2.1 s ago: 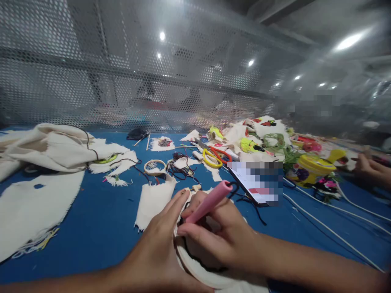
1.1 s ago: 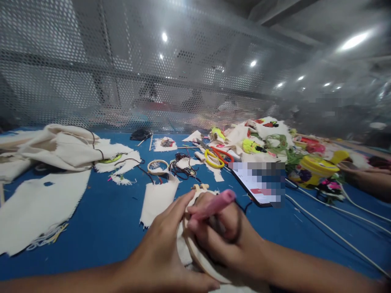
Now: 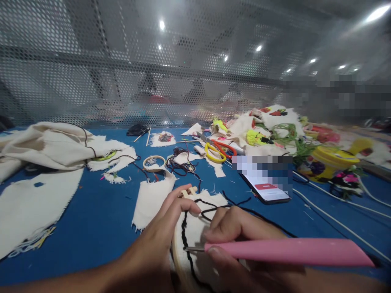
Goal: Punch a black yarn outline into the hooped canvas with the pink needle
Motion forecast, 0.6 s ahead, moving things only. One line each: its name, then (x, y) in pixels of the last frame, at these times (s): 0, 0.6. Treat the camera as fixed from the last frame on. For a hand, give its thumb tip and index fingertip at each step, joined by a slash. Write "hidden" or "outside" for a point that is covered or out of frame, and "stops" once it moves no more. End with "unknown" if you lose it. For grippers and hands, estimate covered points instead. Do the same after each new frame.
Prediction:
pink punch needle: (287, 251) (291, 267)
black yarn strand: (269, 221) (286, 227)
right hand: (207, 250)/(211, 259) (218, 253)/(219, 271)

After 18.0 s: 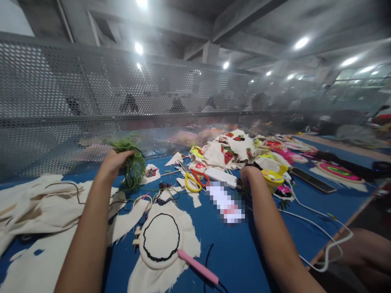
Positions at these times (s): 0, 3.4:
green yarn bundle: (132, 163) (164, 175)
left hand: (136, 152)/(133, 151) (158, 179)/(158, 168)
right hand: (245, 182)/(240, 179) (285, 150)/(285, 149)

